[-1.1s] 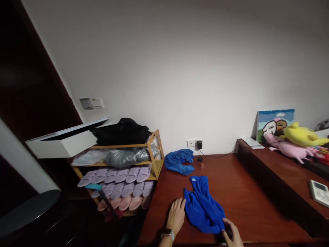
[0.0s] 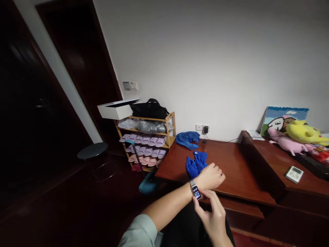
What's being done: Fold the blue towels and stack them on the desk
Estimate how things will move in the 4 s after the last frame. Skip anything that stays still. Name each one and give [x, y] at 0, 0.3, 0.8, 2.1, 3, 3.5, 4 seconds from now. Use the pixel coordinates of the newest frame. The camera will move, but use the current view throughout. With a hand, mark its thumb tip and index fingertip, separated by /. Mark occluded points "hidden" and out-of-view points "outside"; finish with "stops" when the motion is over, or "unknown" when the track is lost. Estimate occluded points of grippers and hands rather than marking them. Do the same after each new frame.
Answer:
royal blue towel with white tag: [196, 165] [196, 165] [198, 170] [204, 171] [195, 182] [195, 184] [204, 176]
left hand: [221, 180]/[220, 178] [222, 181]/[221, 179] [193, 183]/[195, 178] [192, 152]/[193, 153] [174, 164]/[183, 162] unknown
right hand: [199, 199]/[200, 193] [198, 197]/[199, 190] [205, 182]/[204, 178] [216, 175]/[217, 175] [211, 192]/[216, 192] [259, 209]/[262, 207] [263, 179]/[266, 180]

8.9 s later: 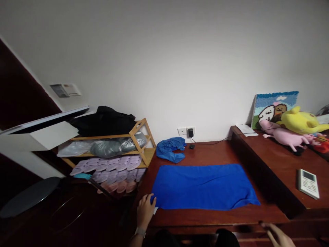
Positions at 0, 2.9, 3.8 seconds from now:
left hand: [154, 197]/[155, 194] [139, 210]/[135, 205] [164, 175]/[163, 168]

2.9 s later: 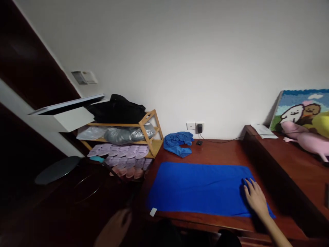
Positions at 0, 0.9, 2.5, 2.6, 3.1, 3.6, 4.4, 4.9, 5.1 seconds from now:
royal blue towel with white tag: [203, 189] [203, 189] [206, 189] [206, 189] [175, 190] [174, 188] [174, 222] outside [228, 231]
left hand: [144, 197]/[141, 192] [170, 167]/[169, 161] unknown
right hand: [246, 188]/[246, 181] [240, 175]/[240, 168] [249, 167]/[248, 167] [248, 165]/[246, 165] [170, 158]/[167, 157] [163, 166]/[161, 163] [224, 174]/[220, 164] [261, 197]/[251, 183] [282, 200]/[272, 184]

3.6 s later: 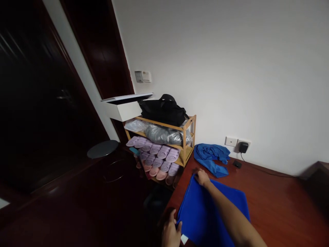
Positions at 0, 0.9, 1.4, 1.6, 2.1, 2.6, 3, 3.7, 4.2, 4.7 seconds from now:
royal blue towel with white tag: [208, 211] outside outside outside outside [243, 226] [240, 223] stops
left hand: [179, 221]/[179, 213] [217, 239]/[203, 225] outside unknown
right hand: [196, 176]/[194, 173] outside unknown

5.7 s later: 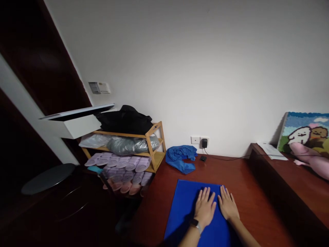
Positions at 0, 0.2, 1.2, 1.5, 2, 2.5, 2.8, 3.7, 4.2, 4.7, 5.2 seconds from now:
royal blue towel with white tag: [194, 209] [194, 209] [194, 209] [194, 209] [196, 216] [219, 215] [232, 205] [228, 171] [240, 189] stops
lighter blue towel: [180, 159] [180, 159] [180, 159] [180, 159] [180, 159] [180, 159] [180, 159] [180, 159] [176, 164] [188, 186] [216, 239]
left hand: [212, 204]/[212, 192] [205, 195]/[204, 185] [204, 194]/[202, 185] [163, 198]/[161, 188] [158, 202]/[156, 193] [157, 202]/[156, 193] [157, 202]/[156, 192] [156, 204]/[156, 193] [156, 205]/[156, 194] [154, 204]/[156, 194] outside
right hand: [219, 197]/[221, 189] [219, 197]/[221, 188] [218, 196]/[220, 187] [218, 196]/[221, 187] [213, 202]/[215, 192] [226, 219]/[227, 205] [234, 207]/[235, 196] [225, 178]/[226, 171] [179, 181]/[179, 175] unknown

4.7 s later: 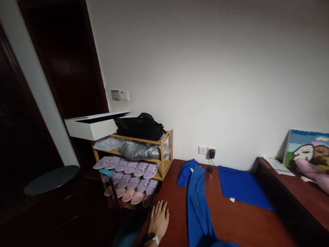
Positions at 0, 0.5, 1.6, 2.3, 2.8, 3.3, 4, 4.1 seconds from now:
lighter blue towel: [200, 194] outside outside outside outside [228, 208] [221, 239] [221, 239]
left hand: [166, 210]/[167, 201] outside outside/[260, 203] outside [170, 210]/[167, 210] [163, 218]/[167, 214] outside/[167, 245] outside/[166, 244]

